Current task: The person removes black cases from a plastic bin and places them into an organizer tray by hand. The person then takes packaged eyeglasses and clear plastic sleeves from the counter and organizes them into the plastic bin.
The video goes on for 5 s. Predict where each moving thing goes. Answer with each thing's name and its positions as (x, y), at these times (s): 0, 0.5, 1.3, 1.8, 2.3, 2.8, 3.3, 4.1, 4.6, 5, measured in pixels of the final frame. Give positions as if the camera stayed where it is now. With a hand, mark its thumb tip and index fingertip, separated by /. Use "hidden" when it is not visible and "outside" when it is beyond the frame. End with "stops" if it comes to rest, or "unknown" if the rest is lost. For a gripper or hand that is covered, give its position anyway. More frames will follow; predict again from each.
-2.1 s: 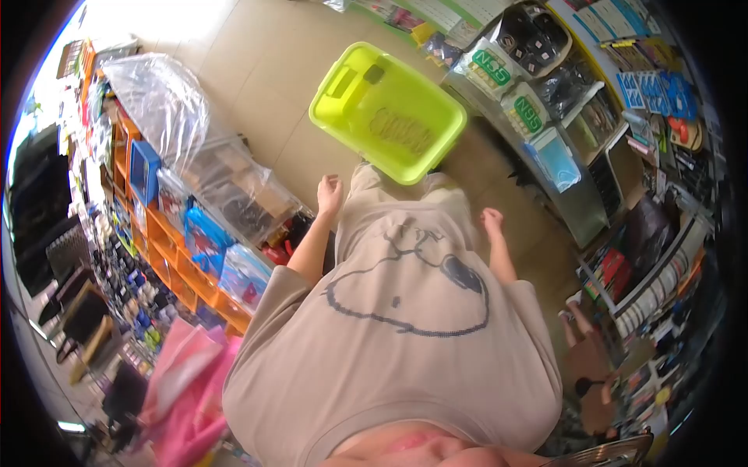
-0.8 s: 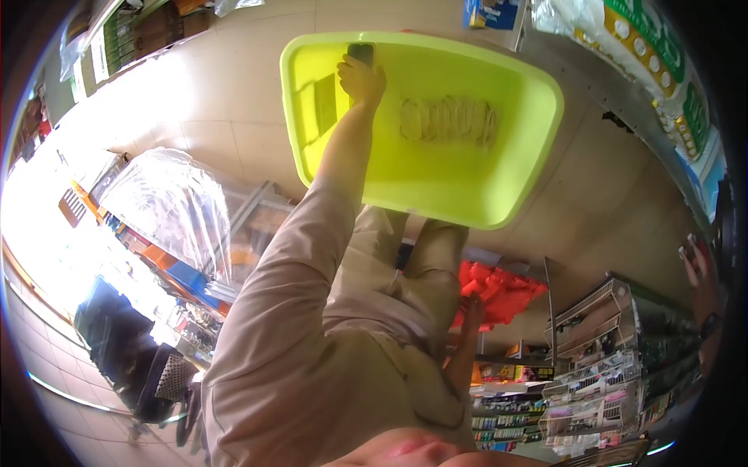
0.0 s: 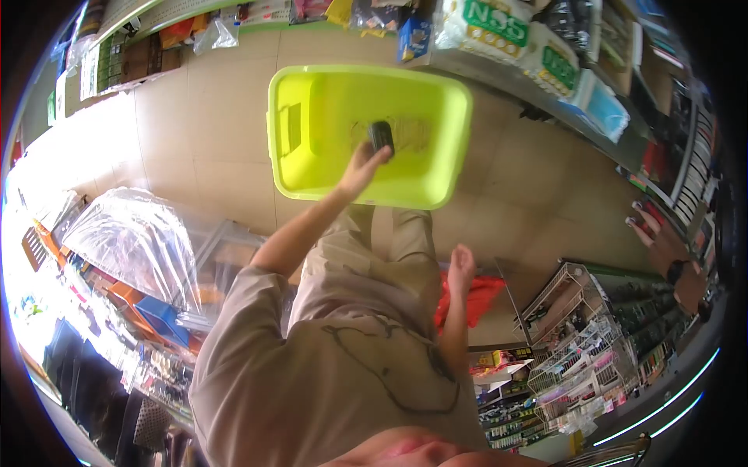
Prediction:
black case: (383, 138) (452, 325) (568, 371) (577, 358) (567, 346) (616, 314) (670, 246) (667, 134) (658, 125) (657, 124)
black case: (376, 138) (446, 349) (570, 433) (581, 441) (595, 433) (664, 426) hidden hidden (709, 228) hidden
left hand: (388, 149)/(383, 142) (433, 325)/(431, 293) (559, 412)/(568, 393) (565, 379)/(576, 355) (584, 362)/(583, 354) (647, 315)/(644, 312) (685, 265)/(680, 251) (707, 218)/(704, 210) (709, 222)/(705, 217) (700, 226)/(704, 209)
right hand: (455, 250)/(460, 244) (432, 319)/(452, 300) (568, 364)/(564, 356) (577, 356)/(576, 347) (564, 345)/(567, 334) (617, 318)/(618, 304) (674, 253)/(669, 241) (667, 137)/(670, 133) (659, 132)/(662, 119) (659, 132)/(662, 120)

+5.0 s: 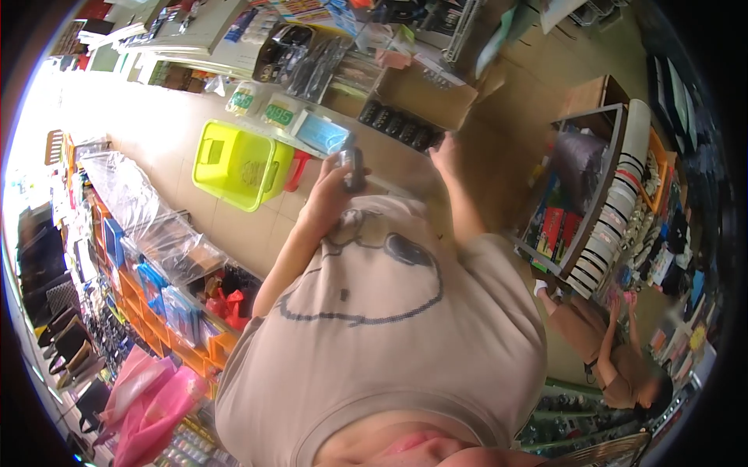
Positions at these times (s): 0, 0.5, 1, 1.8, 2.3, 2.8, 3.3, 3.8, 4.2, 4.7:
black case: (353, 168) (357, 167) (304, 175) (373, 114) (372, 108) (375, 107) (370, 112) (362, 113) stops
left hand: (362, 184)/(358, 160) (350, 182)/(364, 161) (287, 172)/(308, 153) (87, 313)/(96, 314) (83, 300)/(91, 298) (84, 306)/(93, 304) (94, 319)/(102, 311) (102, 318)/(106, 317) (117, 323)/(120, 315) (183, 387)/(187, 374)
right hand: (430, 147)/(444, 135) (399, 170)/(409, 148) (306, 197)/(311, 153) (368, 128)/(388, 102) (365, 123)/(383, 96) (367, 118)/(384, 98) (363, 119)/(384, 108) (377, 198)/(382, 195) (390, 244)/(395, 244) (407, 244)/(410, 243)

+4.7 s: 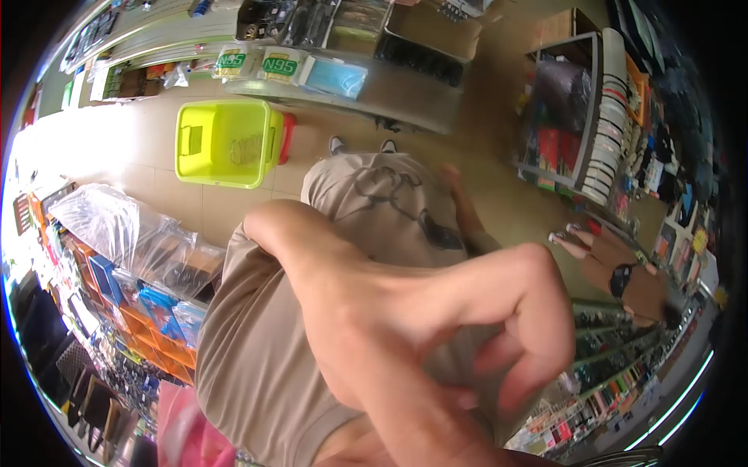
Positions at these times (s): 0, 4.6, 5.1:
left hand: (481, 387)/(489, 351) (350, 32)/(353, 29) (349, 38)/(350, 32)

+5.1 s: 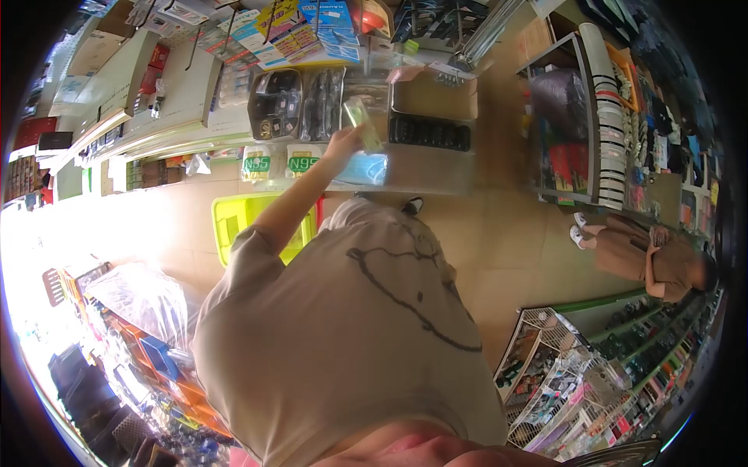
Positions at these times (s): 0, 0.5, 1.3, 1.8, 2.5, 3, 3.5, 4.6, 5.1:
eyeglasses in clear plastic sleeves: (362, 124) (391, 162) (399, 199) (328, 260) (314, 134) (319, 130) (320, 131) (284, 221) (258, 227)
left hand: (366, 136)/(364, 126) (392, 164)/(394, 169) (399, 207)/(399, 206) (319, 263)/(320, 246) (247, 251)/(253, 242) (249, 247)/(255, 239) (249, 242)/(254, 235) (258, 200)/(279, 195) (239, 220)/(261, 211)

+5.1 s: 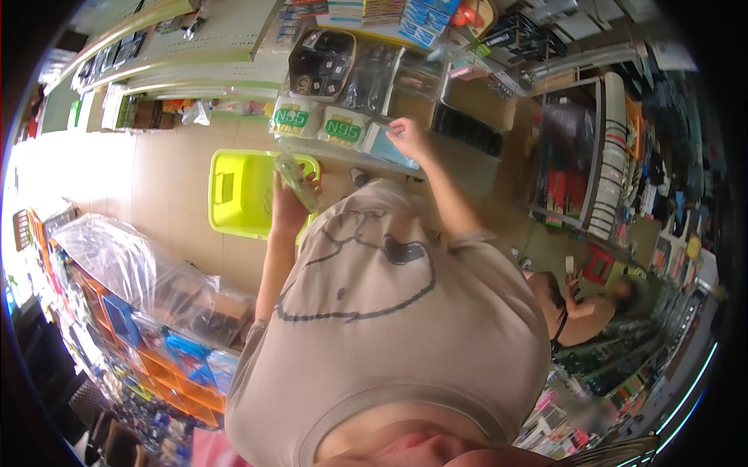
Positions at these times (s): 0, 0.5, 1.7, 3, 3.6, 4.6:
eyeglasses in clear plastic sleeves: (298, 182) (273, 209) (295, 200) (279, 236) (269, 203) (281, 205)
left hand: (278, 170)/(305, 165) (250, 209)/(272, 190) (270, 189)/(297, 170) (267, 225)/(282, 205) (254, 190)/(259, 181) (264, 190)/(269, 184)
right hand: (387, 132)/(390, 124) (403, 95)/(403, 101) (320, 183)/(321, 158) (289, 259)/(281, 220) (371, 108)/(368, 112) (421, 81)/(412, 87)

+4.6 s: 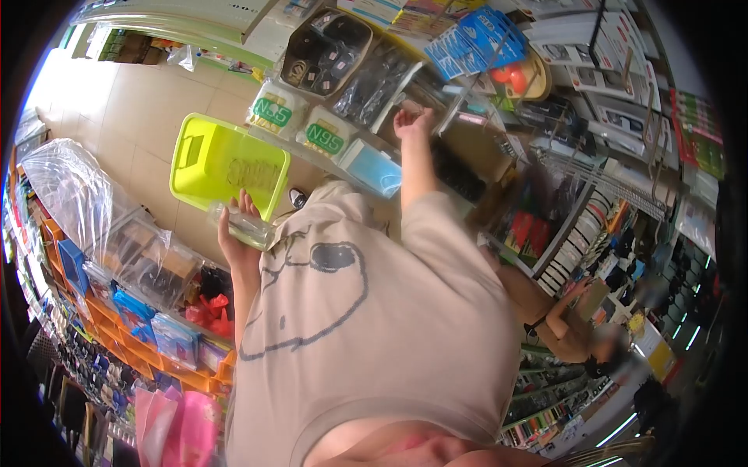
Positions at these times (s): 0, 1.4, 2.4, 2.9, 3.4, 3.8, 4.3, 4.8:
eyeglasses in clear plastic sleeves: (242, 226) (232, 311) (237, 231) (239, 218) (236, 224) (230, 248) (218, 281) (213, 273)
clear eyeglass packet: hidden hidden hidden hidden (417, 103) (282, 202) (226, 274) (219, 266)
left hand: (226, 211)/(233, 197) (226, 297)/(234, 279) (195, 239)/(223, 204) (191, 234)/(226, 191) (195, 233)/(226, 198) (187, 250)/(221, 224) (201, 270)/(219, 253) (195, 264)/(219, 245)
right hand: (426, 107)/(414, 110) (233, 320)/(239, 306) (421, 114)/(411, 113) (431, 89)/(420, 95) (422, 103)/(410, 100) (292, 208)/(287, 194) (217, 318)/(221, 303) (214, 311)/(206, 300)

